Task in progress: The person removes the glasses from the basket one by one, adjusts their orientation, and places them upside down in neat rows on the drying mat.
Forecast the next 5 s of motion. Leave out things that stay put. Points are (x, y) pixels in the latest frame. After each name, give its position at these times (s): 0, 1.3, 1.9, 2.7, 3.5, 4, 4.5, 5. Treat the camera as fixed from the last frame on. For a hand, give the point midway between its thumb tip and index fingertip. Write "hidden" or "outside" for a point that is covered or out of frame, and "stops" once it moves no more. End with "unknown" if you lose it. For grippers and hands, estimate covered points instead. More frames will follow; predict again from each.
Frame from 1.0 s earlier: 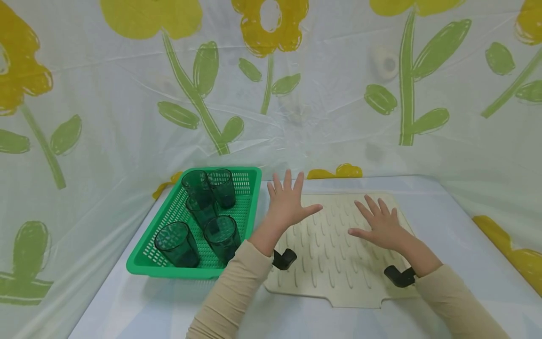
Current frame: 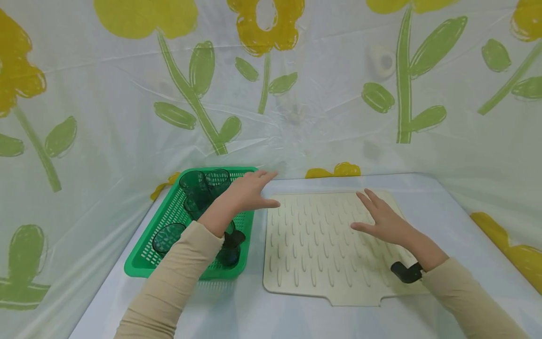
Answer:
dark blue translucent glass: (227, 247) (227, 247) (227, 247) (218, 239) (217, 237) (213, 226) (208, 207) (209, 186)
left hand: (277, 189) (235, 210) (222, 225) (223, 232) (221, 231) (213, 219) (208, 199) (206, 175)
right hand: (355, 210) (359, 210) (364, 213) (363, 210) (368, 202) (372, 199) (375, 196) (374, 191)

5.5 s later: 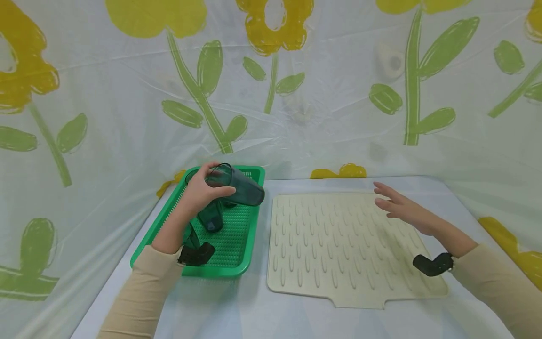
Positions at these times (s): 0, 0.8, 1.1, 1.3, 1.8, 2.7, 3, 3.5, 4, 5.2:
dark blue translucent glass: (236, 186) (263, 188) (278, 192) (287, 193) (307, 195) (329, 210) (332, 214) (333, 217) (337, 218) (347, 218)
left hand: (225, 175) (250, 180) (263, 183) (272, 185) (291, 189) (310, 205) (313, 208) (312, 213) (314, 214) (320, 216)
right hand: (375, 194) (368, 193) (367, 193) (366, 194) (363, 195) (355, 205) (353, 212) (352, 217) (354, 218) (365, 216)

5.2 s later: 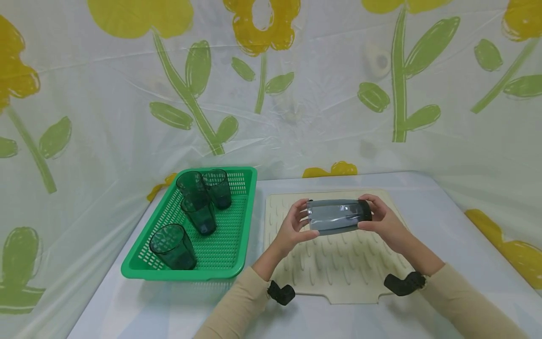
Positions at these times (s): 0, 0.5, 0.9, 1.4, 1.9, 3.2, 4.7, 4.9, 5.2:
dark blue translucent glass: (339, 216) (347, 209) (356, 205) (366, 197) (372, 192) (378, 189) (378, 196) stops
left hand: (313, 214) (310, 213) (309, 217) (304, 220) (306, 221) (213, 205) (167, 226) (170, 230) (170, 235)
right hand: (356, 213) (367, 205) (375, 196) (383, 185) (384, 178) (381, 175) (387, 180) (387, 178) (378, 170)

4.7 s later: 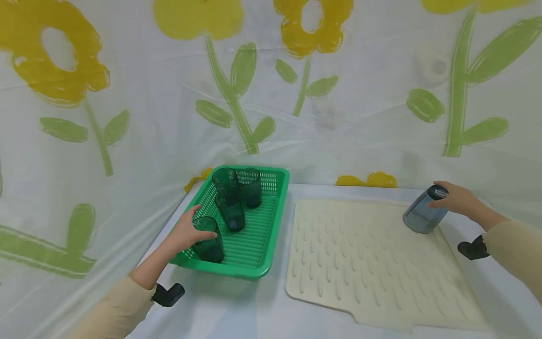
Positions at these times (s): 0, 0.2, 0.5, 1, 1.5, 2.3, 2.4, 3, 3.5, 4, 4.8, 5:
dark blue translucent glass: (208, 239) (208, 239) (209, 240) (207, 239) (205, 231) (210, 216) (211, 216) (222, 209) (237, 203) (251, 200) (286, 196) (295, 196)
left hand: (205, 219) (207, 224) (207, 228) (206, 227) (204, 218) (207, 203) (207, 201) (217, 194) (230, 189) (241, 185) (272, 182) (279, 182)
right hand: (433, 194) (433, 191) (425, 182) (410, 187) (406, 195) (402, 203) (401, 203) unknown

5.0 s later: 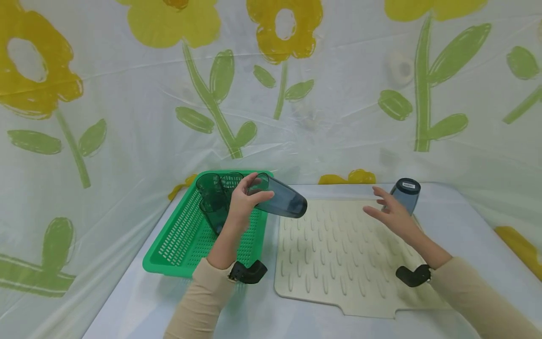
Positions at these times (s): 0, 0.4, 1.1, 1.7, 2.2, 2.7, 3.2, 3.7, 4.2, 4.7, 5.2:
dark blue translucent glass: (278, 196) (294, 199) (316, 205) (324, 208) (326, 209) (332, 210) (340, 208) (346, 209) (350, 210) (373, 213) (400, 218)
left hand: (262, 183) (277, 184) (297, 189) (303, 192) (304, 195) (309, 198) (315, 201) (321, 210) (324, 215) (306, 207) (280, 202)
right hand: (370, 198) (366, 198) (354, 201) (346, 209) (343, 211) (349, 211) (358, 206) (366, 201) (371, 200) (395, 199) (417, 204)

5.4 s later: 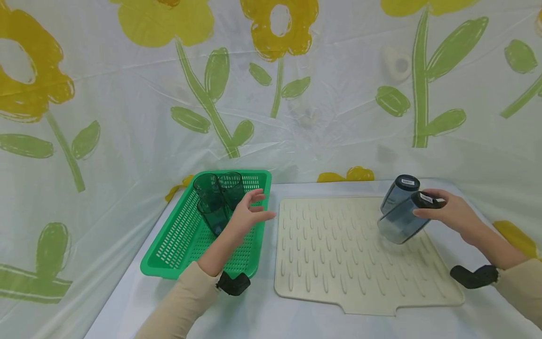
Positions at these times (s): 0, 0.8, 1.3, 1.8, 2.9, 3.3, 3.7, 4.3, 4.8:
dark blue translucent glass: (214, 217) (214, 217) (214, 217) (214, 217) (214, 216) (212, 212) (210, 202) (220, 184) (246, 179)
left hand: (266, 201) (212, 189) (200, 188) (202, 190) (212, 203) (208, 199) (204, 187) (211, 171) (234, 166)
right hand: (420, 202) (420, 209) (419, 204) (387, 192) (354, 210) (356, 209) (355, 208) (354, 205) (349, 201)

